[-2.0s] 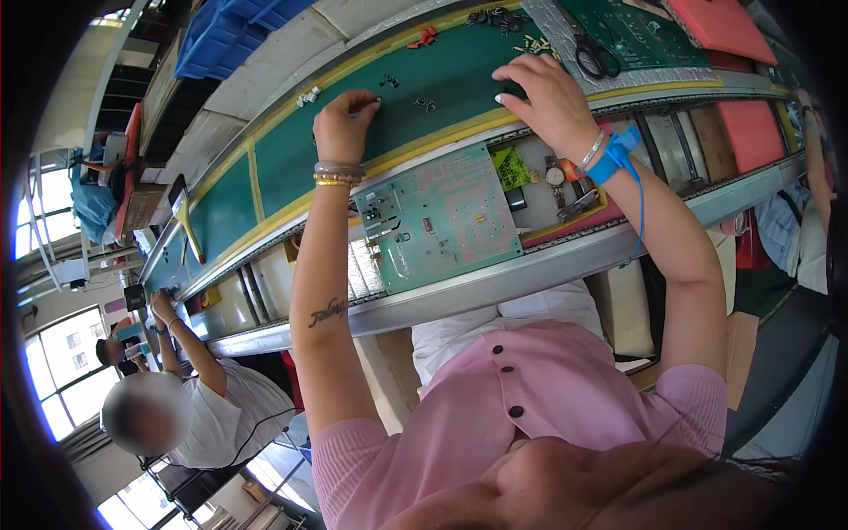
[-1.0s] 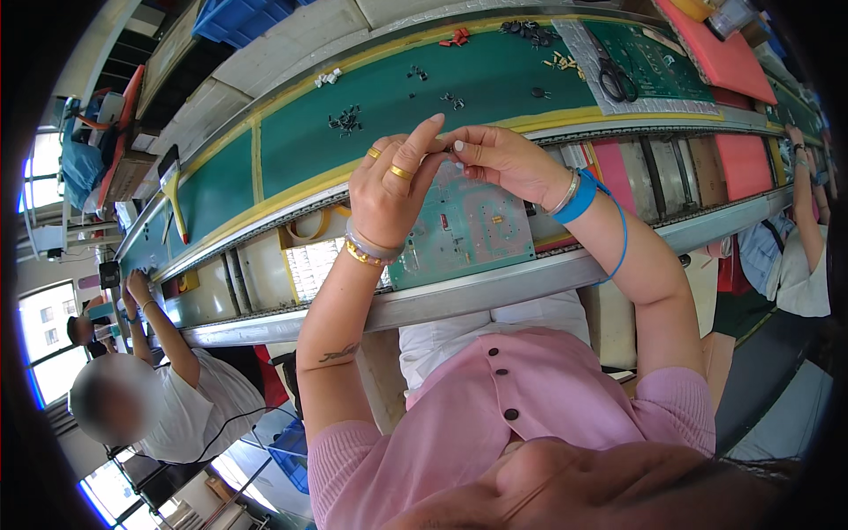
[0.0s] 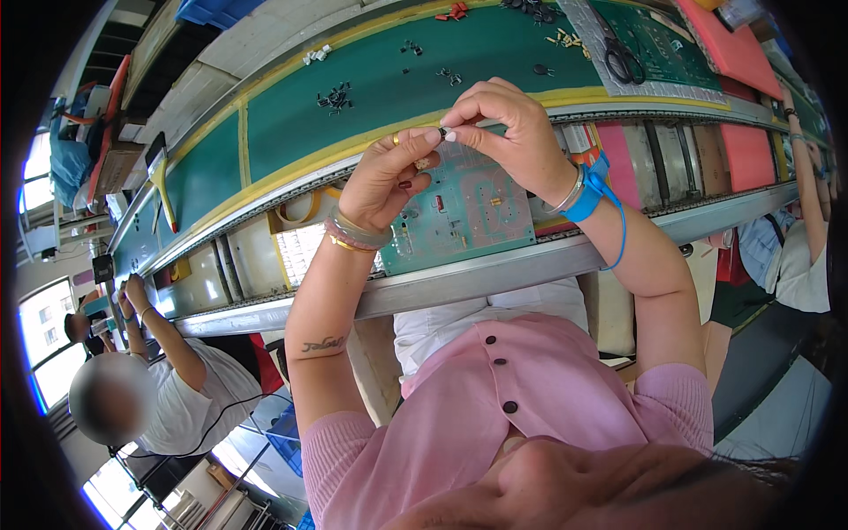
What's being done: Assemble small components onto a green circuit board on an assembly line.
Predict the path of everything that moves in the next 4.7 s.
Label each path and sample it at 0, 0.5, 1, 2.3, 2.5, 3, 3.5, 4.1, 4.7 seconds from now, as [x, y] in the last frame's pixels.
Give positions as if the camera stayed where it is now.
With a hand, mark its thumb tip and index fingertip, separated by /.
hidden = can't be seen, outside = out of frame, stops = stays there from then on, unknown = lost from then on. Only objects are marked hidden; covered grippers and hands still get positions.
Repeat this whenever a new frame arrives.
small black capacitor: [443, 132] [426, 130] [388, 158] hidden hidden hidden hidden hidden hidden
black disc component: [541, 69] [541, 69] [541, 69] [528, 72] [526, 73] [512, 99] [479, 128] stops
black disc component: hidden hidden hidden hidden hidden hidden [454, 125] [460, 155] [468, 141]
left hand: [430, 133]/[436, 141] [414, 132]/[419, 134] [383, 165]/[384, 155] [497, 11]/[490, 4] [487, 35]/[482, 29] [499, 36]/[502, 27] [446, 138]/[436, 135] [454, 167]/[449, 156] [463, 151]/[459, 139]
right hand: [452, 135]/[452, 125] [451, 139]/[447, 114] [494, 167]/[484, 152] [524, 87]/[529, 77] [529, 83]/[526, 71] [518, 103]/[518, 95] [488, 134]/[487, 126] [489, 136]/[491, 132] [484, 143]/[484, 134]

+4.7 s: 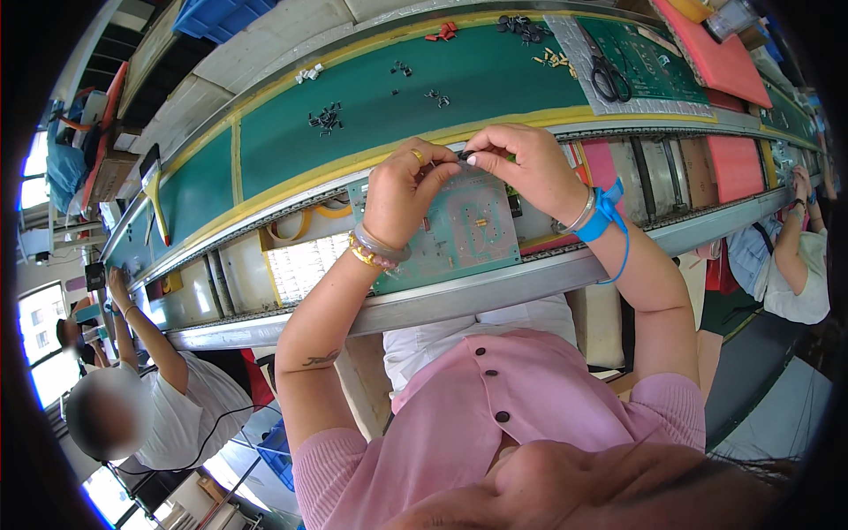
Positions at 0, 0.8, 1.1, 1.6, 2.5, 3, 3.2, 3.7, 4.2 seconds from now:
black disc component: [457, 162] [435, 168] [436, 169] [456, 159] [459, 154] stops
small black capacitor: hidden hidden hidden hidden hidden hidden [323, 121] [404, 266] [415, 331]
left hand: [452, 171]/[449, 160] [436, 179]/[435, 165] [435, 177]/[433, 166] [447, 168]/[442, 160] [452, 168]/[448, 161] [325, 129]/[323, 125] [325, 131]/[323, 127] [399, 272]/[403, 266] [412, 336]/[415, 333]
right hand: [473, 164]/[473, 154] [482, 157]/[487, 150] [482, 160]/[488, 152] [487, 216]/[481, 197] [484, 220]/[481, 207] [487, 213]/[482, 203] [487, 228]/[480, 219] [421, 284]/[415, 269] [429, 346]/[420, 336]

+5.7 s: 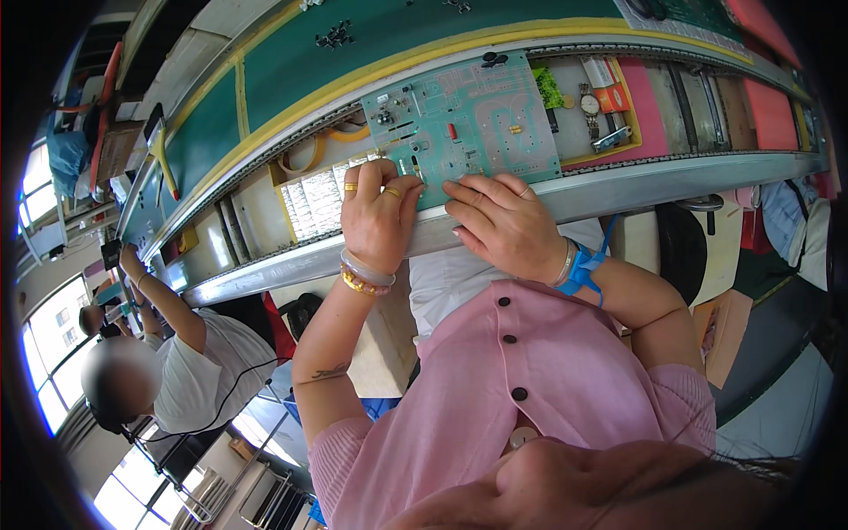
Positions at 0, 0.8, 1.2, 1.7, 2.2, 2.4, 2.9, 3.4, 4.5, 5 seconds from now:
small black capacitor: hidden hidden [329, 53] [447, 237] [446, 250] [446, 250] [449, 225] [411, 166] [411, 171] [406, 172]
left hand: [418, 190]/[417, 181] [330, 63]/[329, 53] [329, 58]/[330, 50] [447, 242]/[453, 233] [441, 248]/[453, 245] [441, 251]/[453, 248] [444, 235]/[443, 223] [404, 171]/[401, 164] [413, 183]/[407, 172] [409, 183]/[403, 178]

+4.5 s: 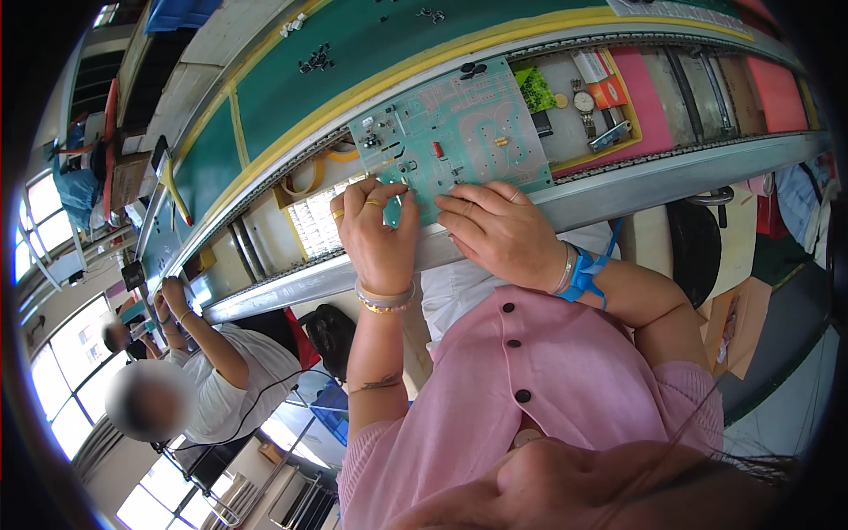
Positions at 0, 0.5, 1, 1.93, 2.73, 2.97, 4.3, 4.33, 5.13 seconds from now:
small black capacitor: hidden hidden hidden hidden [435, 223] [453, 265] [400, 198] [402, 197] [410, 192]
left hand: [408, 199]/[401, 190] [405, 199]/[399, 195] [388, 213]/[392, 192] [325, 69]/[326, 65] [412, 200]/[409, 192] [449, 276]/[447, 270] [399, 207]/[394, 199] [399, 206]/[395, 197] [402, 208]/[406, 194]
right hand: [458, 234]/[446, 218] [458, 239]/[446, 222] [459, 236]/[446, 220] [468, 239]/[455, 223] [476, 244]/[466, 223] [467, 270]/[459, 256] [462, 256]/[438, 216] [461, 255]/[439, 216] [460, 249]/[446, 219]

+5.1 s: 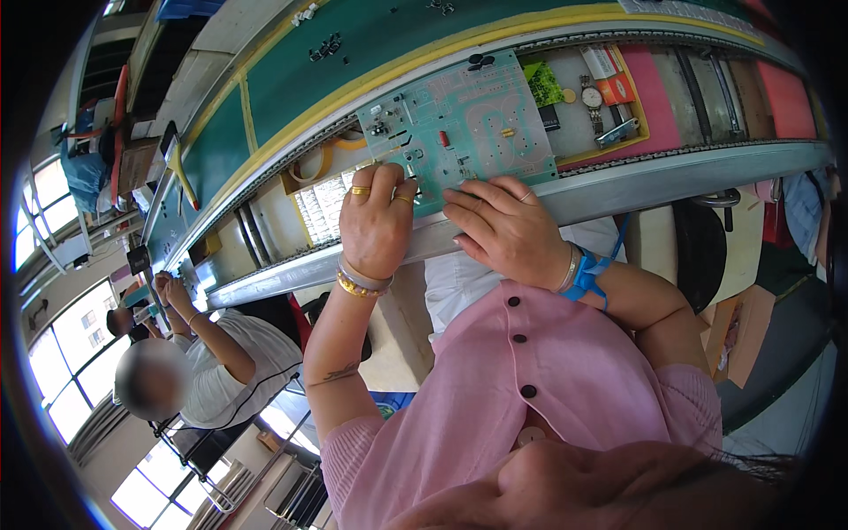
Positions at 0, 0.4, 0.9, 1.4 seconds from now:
left hand: [408, 198]/[412, 183] [415, 196]/[409, 186] [417, 187]/[410, 181] [396, 211]/[392, 191]

